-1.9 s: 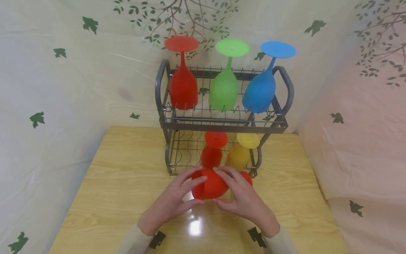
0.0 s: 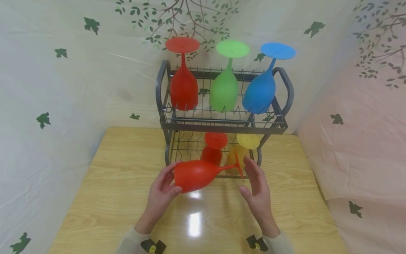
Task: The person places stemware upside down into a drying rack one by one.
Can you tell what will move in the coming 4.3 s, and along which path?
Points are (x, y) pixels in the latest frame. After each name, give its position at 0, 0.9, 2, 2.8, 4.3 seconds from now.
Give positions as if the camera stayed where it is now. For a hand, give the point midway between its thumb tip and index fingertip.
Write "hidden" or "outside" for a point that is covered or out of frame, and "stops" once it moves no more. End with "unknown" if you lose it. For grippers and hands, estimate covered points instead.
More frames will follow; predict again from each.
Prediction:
red plastic wine glass: (203, 174) (207, 172) (209, 170) (210, 166) (192, 154)
right hand: (244, 172) (230, 173) (214, 171) (213, 168) (192, 155)

